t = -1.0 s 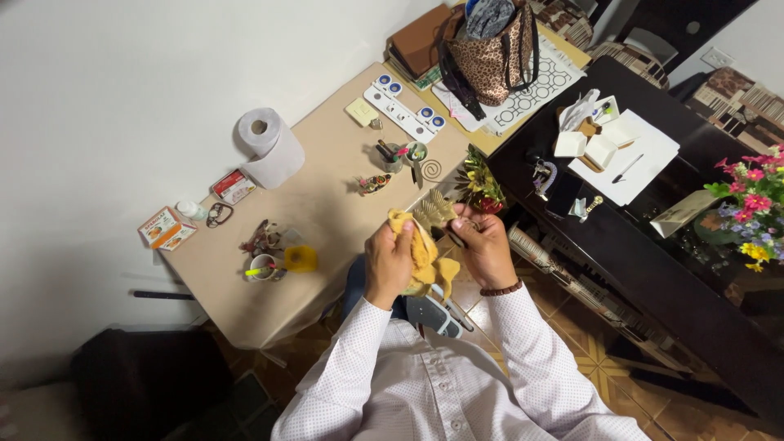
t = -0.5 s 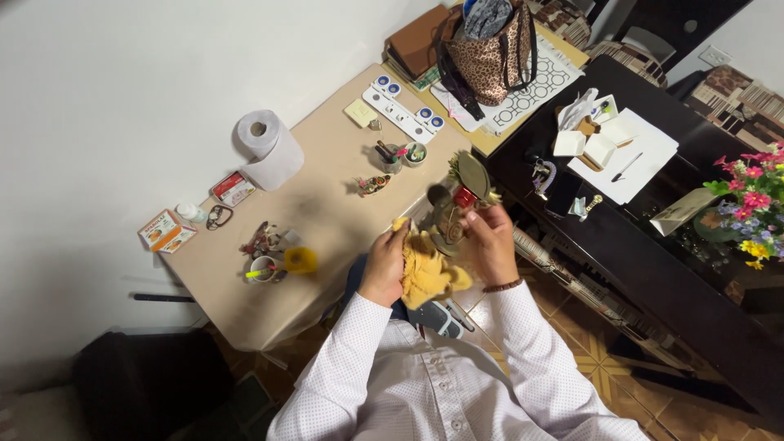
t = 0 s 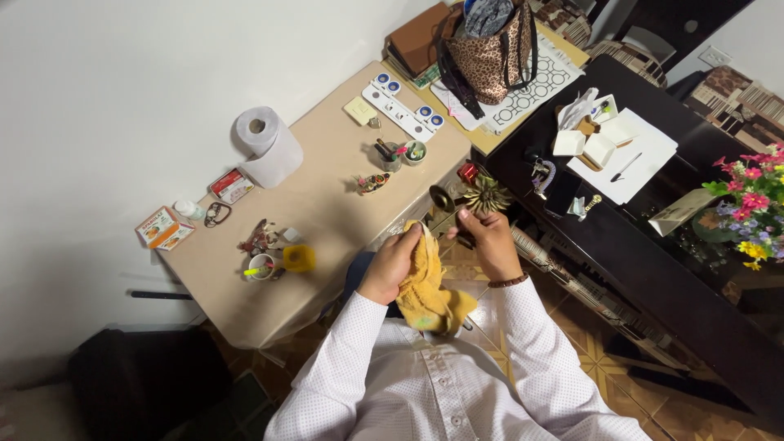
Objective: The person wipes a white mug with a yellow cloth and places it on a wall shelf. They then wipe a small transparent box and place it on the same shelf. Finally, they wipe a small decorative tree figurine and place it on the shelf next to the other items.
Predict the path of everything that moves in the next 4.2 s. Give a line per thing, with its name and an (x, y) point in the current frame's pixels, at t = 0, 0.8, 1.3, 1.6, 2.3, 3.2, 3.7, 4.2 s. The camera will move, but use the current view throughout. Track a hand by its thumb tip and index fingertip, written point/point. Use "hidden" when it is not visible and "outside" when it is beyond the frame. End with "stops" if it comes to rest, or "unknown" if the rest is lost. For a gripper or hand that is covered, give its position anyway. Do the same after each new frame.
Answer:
yellow cloth: (429, 288) (423, 267) (420, 266) (422, 268) (403, 246) (418, 254) (409, 270) (413, 294)
gold metal Christmas tree figurine: (463, 203) (460, 202) (462, 208) (464, 205) (472, 202) (460, 210) (486, 198) (449, 212)
left hand: (426, 225)/(434, 244) (387, 220)/(413, 221) (395, 223)/(415, 220) (379, 222)/(404, 204) (386, 219)/(406, 219) (415, 230)/(416, 240) (402, 231)/(404, 235) (436, 248)/(437, 246)
right hand: (457, 209)/(455, 221) (459, 216)/(454, 215) (462, 218)/(457, 216) (460, 213)/(455, 216) (469, 214)/(467, 211) (451, 225)/(446, 223) (476, 211)/(471, 207) (440, 232)/(444, 204)

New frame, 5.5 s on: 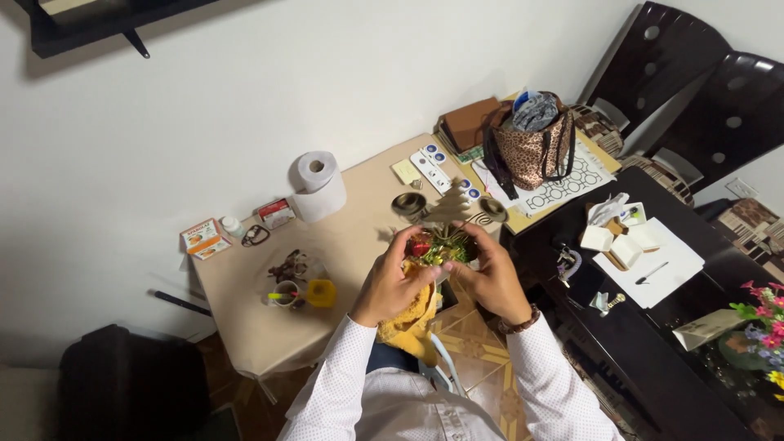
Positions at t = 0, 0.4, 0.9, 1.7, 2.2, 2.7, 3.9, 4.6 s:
yellow cloth: (410, 321) (411, 320) (396, 296) (281, 105) (255, 71) (246, 10) (247, 14) (243, 30)
gold metal Christmas tree figurine: (443, 230) (440, 233) (410, 198) (314, 9) outside outside outside outside
left hand: (446, 273)/(425, 229) (424, 255)/(421, 243) (391, 222)/(388, 207) (285, 35)/(270, 12) outside outside outside outside
right hand: (443, 266)/(455, 222) (443, 267)/(446, 233) (410, 234)/(424, 194) (311, 54)/(330, 4) outside outside outside outside

